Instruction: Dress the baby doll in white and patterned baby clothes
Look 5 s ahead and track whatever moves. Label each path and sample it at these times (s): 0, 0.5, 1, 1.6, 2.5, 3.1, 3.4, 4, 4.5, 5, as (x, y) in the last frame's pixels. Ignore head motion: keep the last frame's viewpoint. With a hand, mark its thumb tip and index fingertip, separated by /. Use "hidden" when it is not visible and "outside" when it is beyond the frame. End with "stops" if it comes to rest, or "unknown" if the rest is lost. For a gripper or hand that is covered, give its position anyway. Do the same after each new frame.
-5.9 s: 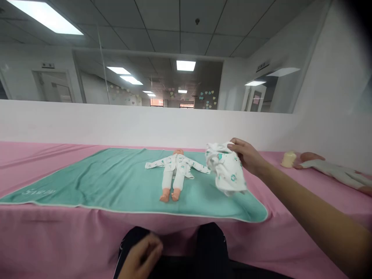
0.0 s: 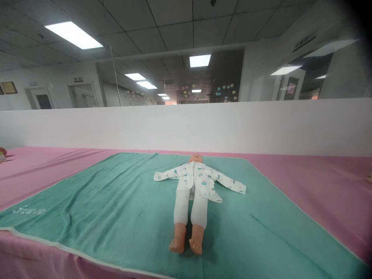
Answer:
white patterned baby pants: hidden (189, 268) (192, 269) (198, 242) (199, 226) (195, 216) (194, 215) (190, 217) (183, 213) (189, 214)
baby doll in white top: (194, 184) (194, 184) (194, 184) (202, 185) (200, 183) (197, 180) stops

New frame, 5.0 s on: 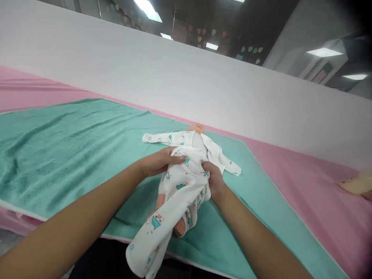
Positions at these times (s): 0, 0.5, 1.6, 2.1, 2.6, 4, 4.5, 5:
white patterned baby pants: (180, 192) (188, 193) (188, 190) (185, 186) (187, 188) (185, 214) (182, 205) (189, 205)
baby doll in white top: (194, 152) (194, 152) (194, 152) (194, 152) (194, 152) (192, 159) (190, 158) (188, 152)
left hand: (186, 160)/(191, 158) (188, 173)/(190, 171) (186, 177)/(190, 172) (184, 157)/(188, 159) (185, 173)/(190, 165) (179, 217)/(178, 201) unknown
right hand: (197, 165)/(187, 162) (193, 161)/(178, 162) (191, 169)/(191, 179) (183, 172)/(177, 161) (189, 168)/(192, 179) (176, 204)/(175, 179) (177, 198)/(173, 175) (188, 186)/(176, 180)

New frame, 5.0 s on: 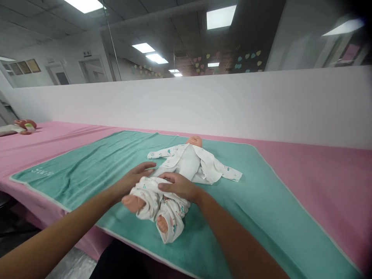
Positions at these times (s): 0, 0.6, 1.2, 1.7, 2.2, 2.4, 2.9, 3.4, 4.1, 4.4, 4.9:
white patterned baby pants: (162, 202) (155, 201) (164, 200) (166, 198) (168, 199) (168, 197) (171, 197) (175, 194) (176, 194) (175, 198) (177, 193)
baby doll in white top: (185, 166) (185, 166) (185, 166) (185, 166) (185, 166) (185, 166) (185, 160) (187, 159) (186, 159) (185, 160) (186, 156)
right hand: (159, 186)/(155, 183) (157, 186)/(155, 181) (184, 172)/(179, 164) (183, 171)/(183, 168) (189, 186)/(197, 184) (195, 182)/(197, 183) (198, 180)/(201, 179) (203, 174)/(205, 174) (203, 175)/(204, 175) (202, 176)/(201, 162) (200, 164)/(195, 161)

